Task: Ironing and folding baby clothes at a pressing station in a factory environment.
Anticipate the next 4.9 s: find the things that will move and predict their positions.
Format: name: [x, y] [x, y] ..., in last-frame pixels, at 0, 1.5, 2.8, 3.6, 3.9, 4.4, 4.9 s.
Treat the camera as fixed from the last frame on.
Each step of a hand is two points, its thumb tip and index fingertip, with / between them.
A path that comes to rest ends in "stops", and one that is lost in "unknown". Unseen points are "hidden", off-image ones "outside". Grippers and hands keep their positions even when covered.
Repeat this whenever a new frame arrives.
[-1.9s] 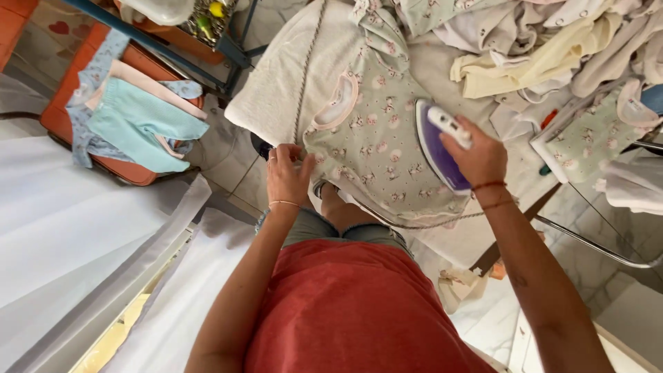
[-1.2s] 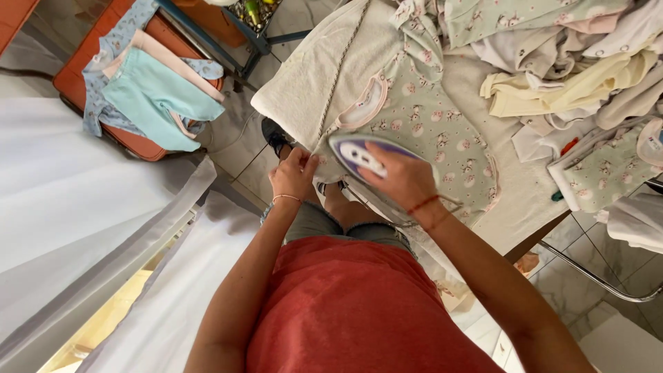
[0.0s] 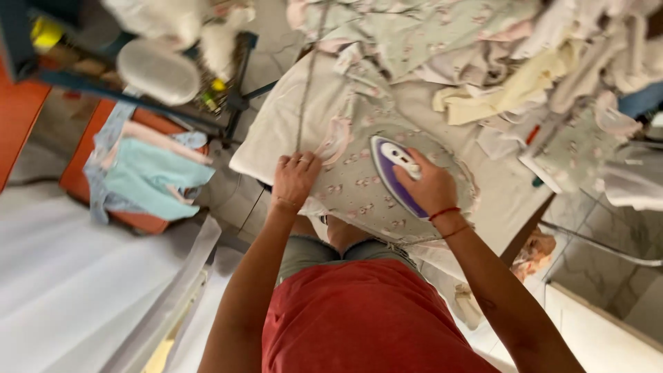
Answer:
purple and white iron: [402, 174] [427, 189] [427, 189] [421, 189] [360, 173] [343, 172] [361, 184]
green printed baby bodysuit with pink collar: [375, 181] [380, 172] [367, 169] [374, 169] [377, 147] [377, 147] [372, 150]
green thread snips: [539, 181] [483, 203] hidden [501, 225] stops
left hand: [319, 164]/[317, 164] [313, 151]/[308, 154] [214, 175]/[221, 160] [309, 169]/[304, 168] [289, 151]/[285, 150] [278, 172]/[275, 172] [296, 160]/[293, 157]
right hand: [392, 170]/[404, 150] [484, 197]/[482, 186] [459, 189]/[457, 195] [413, 182]/[428, 163] [354, 179]/[348, 156] [326, 186]/[314, 164] [345, 193]/[336, 169]

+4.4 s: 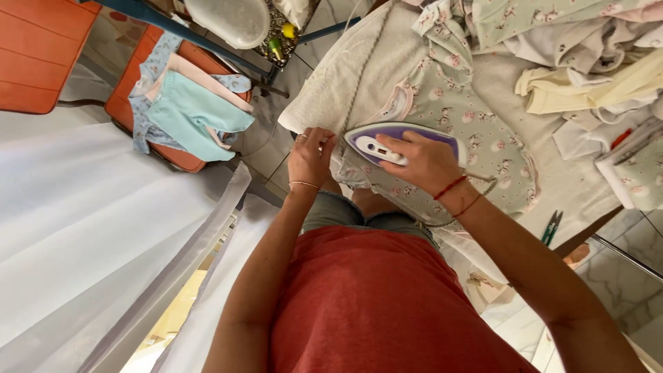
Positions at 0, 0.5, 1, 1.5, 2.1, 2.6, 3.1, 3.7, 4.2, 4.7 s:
purple and white iron: [399, 148] [416, 164] [437, 169] [438, 169] [411, 161] [417, 164] [445, 112] [514, 174] [486, 183] [449, 176]
green printed baby bodysuit with pink collar: [451, 130] [444, 131] [452, 134] [456, 134] [460, 136] [463, 150] stops
left hand: [336, 139]/[331, 138] [356, 129]/[353, 125] [369, 137]/[359, 130] [369, 139]/[363, 133] [357, 135]/[346, 137] [324, 135]/[320, 136] [370, 124]/[365, 122] [442, 143]/[456, 123] [435, 150]/[443, 120] [353, 133]/[358, 127]
right hand: [385, 162]/[377, 138] [403, 173]/[399, 146] [434, 172]/[442, 145] [436, 173]/[445, 145] [400, 169]/[401, 143] [408, 173]/[403, 146] [445, 103]/[461, 78] [524, 169]/[544, 150] [497, 192]/[508, 178] [449, 186]/[457, 166]

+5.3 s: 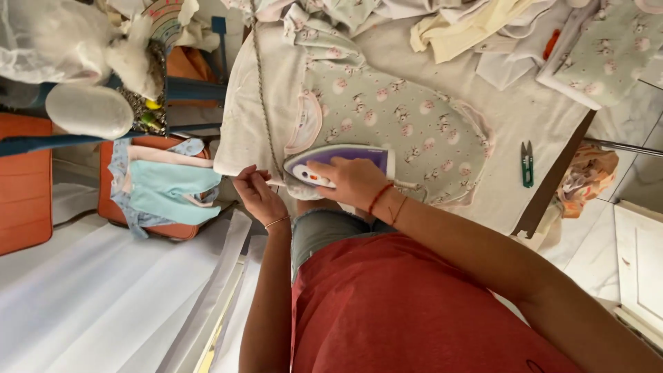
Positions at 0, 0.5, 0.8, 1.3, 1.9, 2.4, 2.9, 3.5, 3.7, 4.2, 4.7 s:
purple and white iron: [337, 171] [448, 138] [373, 155] [431, 178] [412, 119] [473, 203] [519, 208] [527, 194] stops
green printed baby bodysuit with pink collar: [388, 124] [388, 124] [400, 127] [371, 130] [354, 123] [383, 138] [395, 167] [313, 208] [336, 169] [306, 140] [309, 140]
left hand: [251, 176]/[253, 169] [304, 92]/[295, 75] [321, 63]/[298, 48] [323, 62]/[302, 50] [321, 63]/[301, 55] [326, 70]/[309, 61] [308, 95]/[296, 97] [276, 257]/[266, 204] [337, 140]/[330, 127] [419, 159]/[415, 153] [425, 168]/[425, 168]
right hand: [321, 189]/[306, 163] [437, 132]/[457, 109] [358, 157]/[376, 132] [461, 169]/[468, 180] [427, 95]/[443, 104] [467, 195]/[488, 172] [527, 194]/[539, 182] [403, 260]/[391, 255] [413, 198]/[406, 192] [441, 169]/[436, 157] [438, 166]/[440, 161]

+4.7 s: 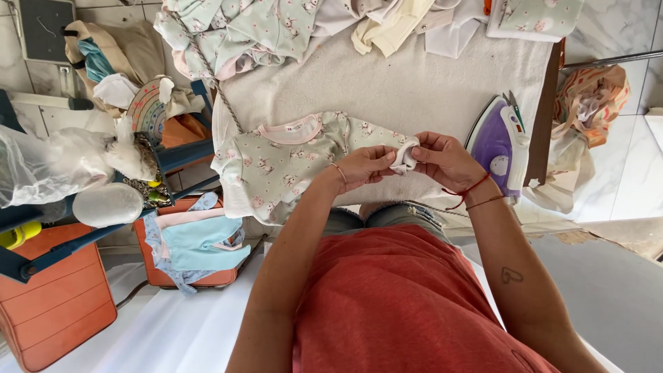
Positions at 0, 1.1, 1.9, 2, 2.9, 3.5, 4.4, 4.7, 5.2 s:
purple and white iron: [499, 147] [499, 147] [499, 147] [499, 147] [393, 163] [376, 166] [478, 159] stops
green printed baby bodysuit with pink collar: [290, 164] [294, 168] [294, 168] [294, 168] [294, 168] [294, 168] [327, 172] [368, 189] [440, 104]
left hand: [398, 155]/[401, 154] [400, 177]/[392, 153] [400, 192]/[399, 145] [409, 212]/[428, 173] [337, 127]/[321, 120] [336, 121]/[322, 115] [364, 148]/[356, 136] [340, 195]/[337, 154] [333, 149]/[328, 150]
right hand: [408, 149]/[409, 144] [484, 147]/[473, 138] [480, 169]/[480, 162] [510, 162]/[536, 147] [382, 169]/[384, 148] [358, 169]/[372, 149] [443, 131]/[504, 77] [407, 156]/[412, 146] [491, 2]/outside

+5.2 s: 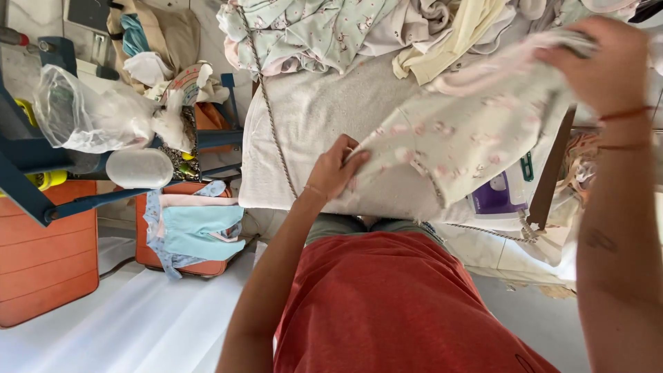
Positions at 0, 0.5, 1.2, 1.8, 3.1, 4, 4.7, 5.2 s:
purple and white iron: [497, 197] [497, 197] [497, 197] [497, 197] [497, 197] [490, 197] [355, 164] [340, 149]
green printed baby bodysuit with pink collar: [477, 130] [441, 127] [438, 129] [438, 121] [446, 122] [444, 129] stops
left hand: [365, 153]/[359, 154] [339, 205]/[342, 187] [328, 181]/[330, 184] [325, 188]/[315, 193] [331, 200]/[310, 190] [358, 195]/[355, 163] [305, 202]/[300, 200] [266, 203]/[265, 206]
right hand: [532, 52]/[555, 41] [348, 196]/[346, 183] [350, 189]/[349, 182] [377, 165]/[369, 156] [365, 157]/[354, 129] [514, 197]/[526, 184] [350, 160]/[360, 134] [341, 143]/[356, 122]

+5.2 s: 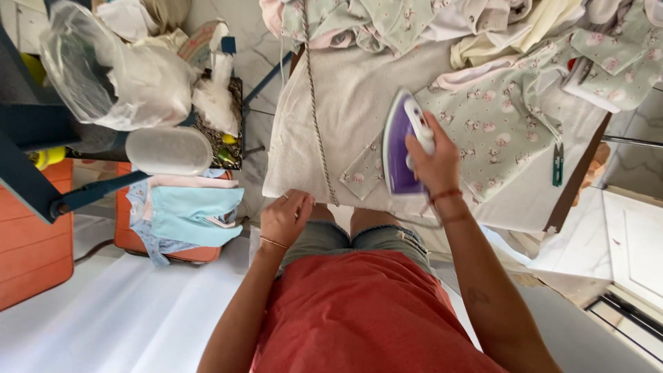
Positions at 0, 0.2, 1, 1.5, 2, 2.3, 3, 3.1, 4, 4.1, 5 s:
purple and white iron: [406, 145] [393, 124] [389, 165] [409, 136] [382, 169] [399, 146] [464, 218] [496, 233] [547, 211] stops
green printed baby bodysuit with pink collar: [489, 130] [489, 130] [489, 130] [489, 130] [489, 130] [489, 130] [487, 128] [482, 125] [589, 167] [591, 185] [422, 134]
left hand: [309, 198]/[307, 202] [304, 191]/[306, 195] [306, 176]/[310, 185] [301, 172]/[305, 181] [308, 161]/[314, 171] [321, 159]/[328, 167] [415, 120]/[407, 112] [433, 117]/[419, 104] outside outside [527, 258]/[544, 227]
right hand: [407, 139]/[423, 115] [390, 117]/[405, 89] [383, 172]/[384, 136] [404, 128]/[419, 99] [379, 178]/[378, 148] [397, 144]/[405, 113] [474, 241]/[459, 208] [514, 257]/[508, 218] outside outside [571, 113]/[550, 112]

